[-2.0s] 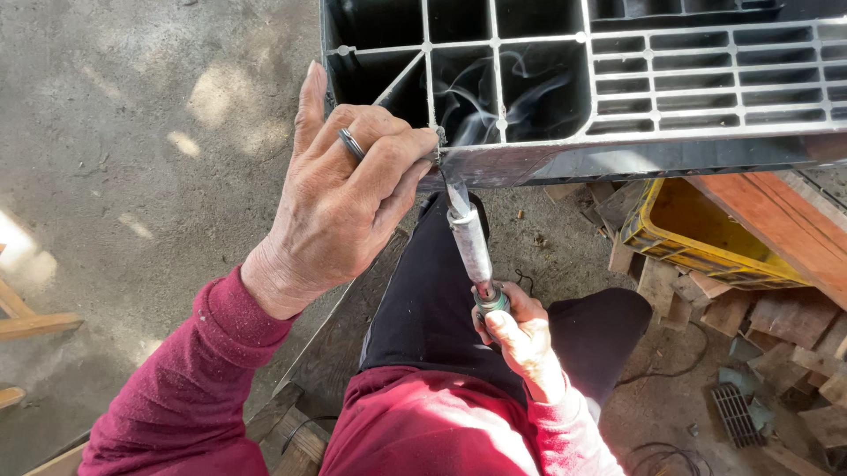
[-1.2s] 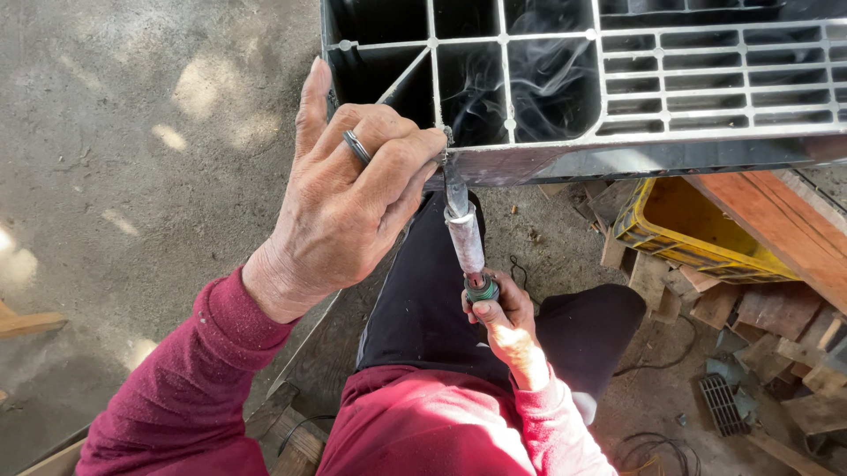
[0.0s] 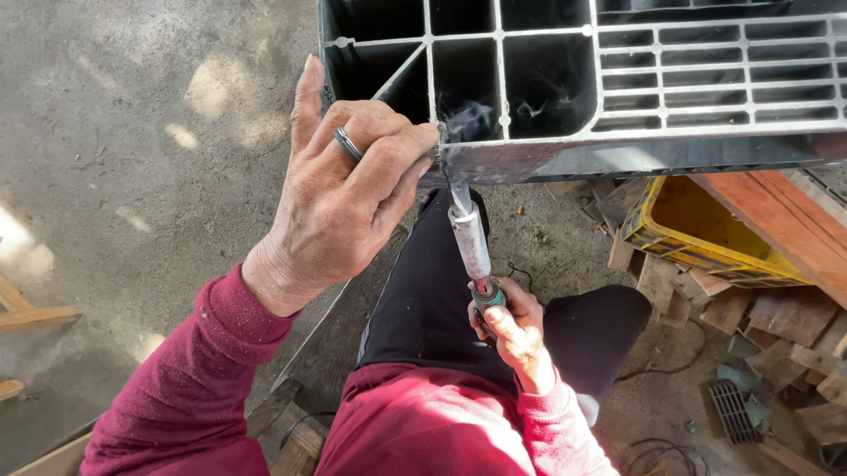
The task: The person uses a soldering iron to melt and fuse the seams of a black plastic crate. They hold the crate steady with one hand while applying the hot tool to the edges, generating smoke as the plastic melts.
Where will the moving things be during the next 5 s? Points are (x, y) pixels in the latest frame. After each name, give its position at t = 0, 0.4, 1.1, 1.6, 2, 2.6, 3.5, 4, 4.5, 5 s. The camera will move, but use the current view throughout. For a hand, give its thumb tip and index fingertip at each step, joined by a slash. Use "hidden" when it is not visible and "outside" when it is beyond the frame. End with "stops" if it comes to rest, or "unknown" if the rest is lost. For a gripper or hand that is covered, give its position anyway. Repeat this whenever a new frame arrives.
left hand: (427, 165)/(435, 139) (428, 165)/(436, 140) (434, 173)/(442, 143) (423, 184)/(419, 152) (421, 184)/(402, 167) (423, 185)/(401, 175) (421, 173)/(405, 159) (425, 169)/(409, 154) (432, 172)/(419, 154) (436, 173)/(423, 154)

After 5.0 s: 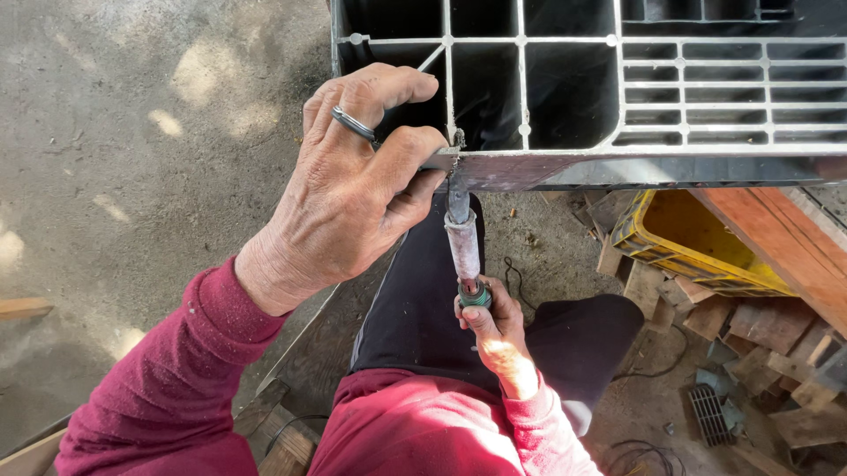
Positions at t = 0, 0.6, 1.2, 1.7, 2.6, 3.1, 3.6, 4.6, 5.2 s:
soldering iron with green collar: (466, 257) (466, 255) (464, 255) (467, 250) (522, 237) (528, 235) (531, 237) (545, 237) (546, 237)
left hand: (439, 178)/(427, 158) (435, 174)/(423, 155) (429, 170)/(415, 155) (429, 170)/(407, 153) (438, 166)/(429, 134) (441, 150)/(438, 116) (427, 157)/(423, 144) (438, 160)/(428, 139) (440, 161)/(430, 142)
right hand: (466, 310)/(463, 284) (469, 309)/(465, 286) (476, 312)/(464, 294) (472, 311)/(475, 283) (550, 283)/(569, 255) (558, 280)/(587, 251) (559, 285)/(585, 250) (573, 283)/(612, 254) (574, 280)/(607, 251)

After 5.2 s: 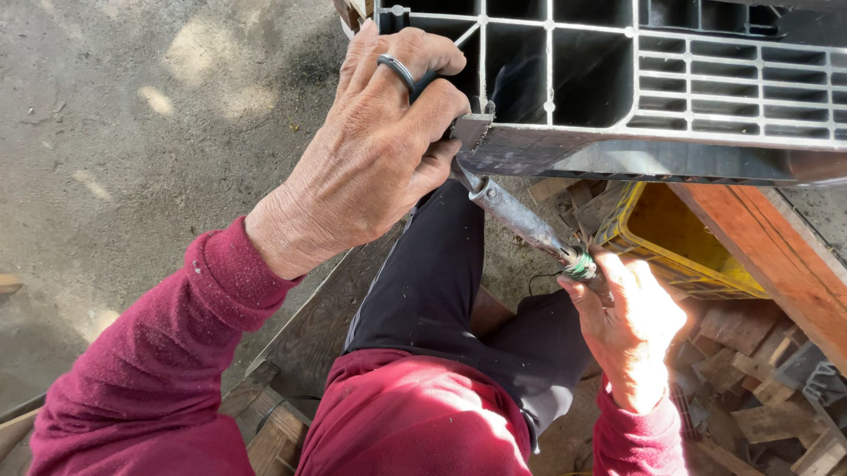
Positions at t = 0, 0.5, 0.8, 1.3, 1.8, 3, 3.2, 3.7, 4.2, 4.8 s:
left hand: (447, 148)/(442, 127) (448, 147)/(445, 128) (449, 147)/(444, 128) (451, 147)/(445, 119) (455, 151)/(449, 123) (459, 140)/(451, 118) (452, 135)/(447, 114) (451, 132)/(446, 113) (455, 132)/(450, 121) (456, 137)/(449, 123)
right hand: (561, 275)/(595, 247) (565, 272)/(593, 243) (564, 273)/(588, 243) (574, 281)/(601, 253) (569, 280)/(599, 252) (575, 278)/(612, 250) stops

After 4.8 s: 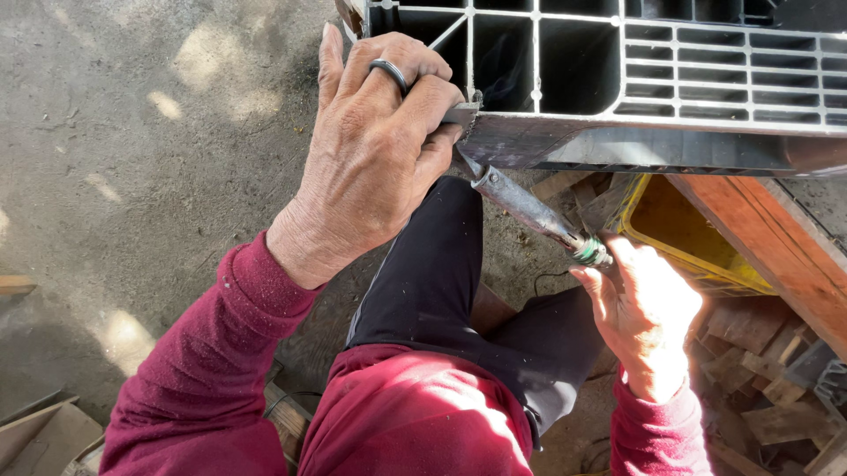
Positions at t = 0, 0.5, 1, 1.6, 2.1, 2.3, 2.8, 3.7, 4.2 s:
soldering iron with green collar: (544, 221) (546, 218) (542, 242) (538, 239) (538, 231) (542, 231) (546, 241) (538, 249) (510, 263)
left hand: (455, 129)/(447, 115) (454, 130)/(451, 116) (453, 129)/(451, 113) (450, 130)/(451, 110) (447, 135)/(445, 120) (451, 135)/(446, 119) (454, 134)/(454, 114) (450, 152)/(454, 123) (304, 56)/outside
right hand: (572, 265)/(610, 237) (576, 264)/(610, 235) (574, 281)/(601, 260) (571, 280)/(596, 261) (573, 272)/(605, 249) (570, 274)/(611, 247) (572, 282)/(606, 250) (571, 291)/(604, 257) (541, 313)/(555, 294)

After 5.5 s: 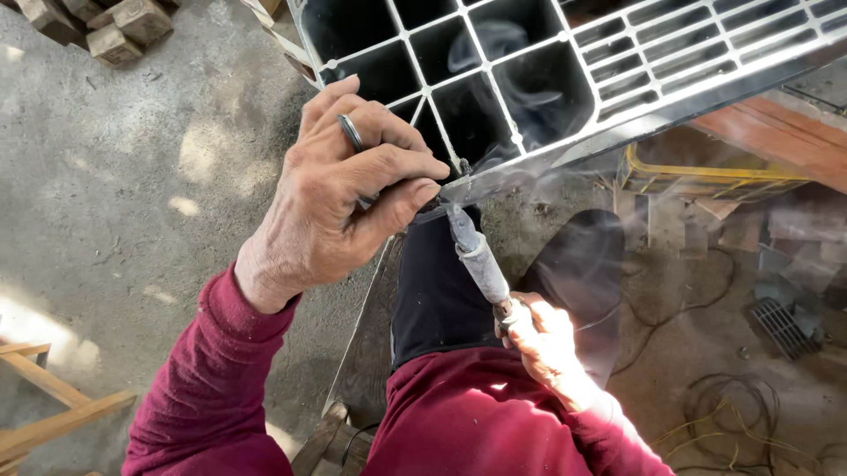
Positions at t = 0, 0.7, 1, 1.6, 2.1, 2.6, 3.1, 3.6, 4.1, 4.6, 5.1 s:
soldering iron with green collar: (488, 278) (477, 275) (475, 274) (465, 265) (471, 264) (478, 266) (473, 269) (467, 273) stops
left hand: (433, 191)/(437, 174) (426, 208)/(438, 195) (458, 193)/(438, 190) (469, 180)/(449, 185) (466, 173)/(439, 183) (471, 167)/(450, 172) (399, 165)/(440, 164) (363, 217)/(436, 175) (373, 212)/(443, 176) (379, 216)/(440, 180) (376, 222)/(438, 184)
right hand: (512, 326)/(500, 301) (492, 317)/(484, 297) (487, 321)/(482, 293) (487, 318)/(479, 291) (491, 318)/(484, 289) (496, 319)/(490, 300) (492, 317)/(486, 301) (478, 317)/(478, 299) stops

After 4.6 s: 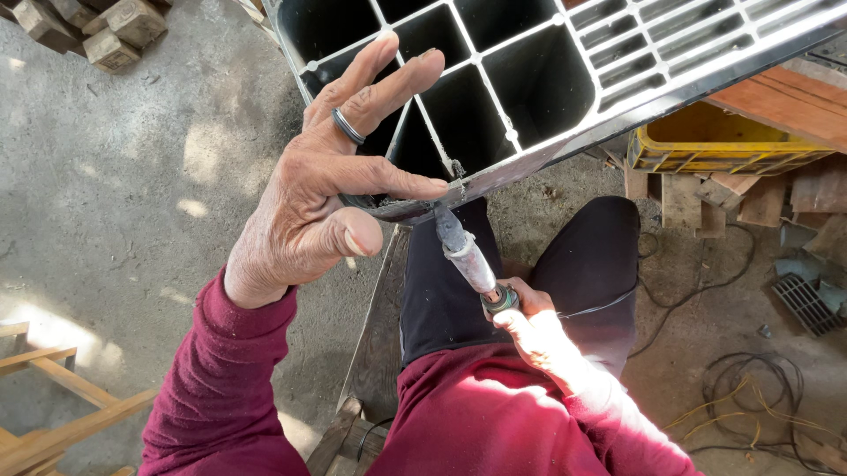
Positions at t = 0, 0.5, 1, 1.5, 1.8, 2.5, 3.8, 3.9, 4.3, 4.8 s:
left hand: (364, 255)/(436, 195) (362, 261)/(434, 199) (360, 271)/(433, 202) (374, 255)/(423, 198) (379, 263)/(425, 198) (381, 259)/(431, 204) (387, 268)/(433, 203) (387, 268)/(433, 203) (378, 270)/(432, 203) (363, 284)/(425, 206)

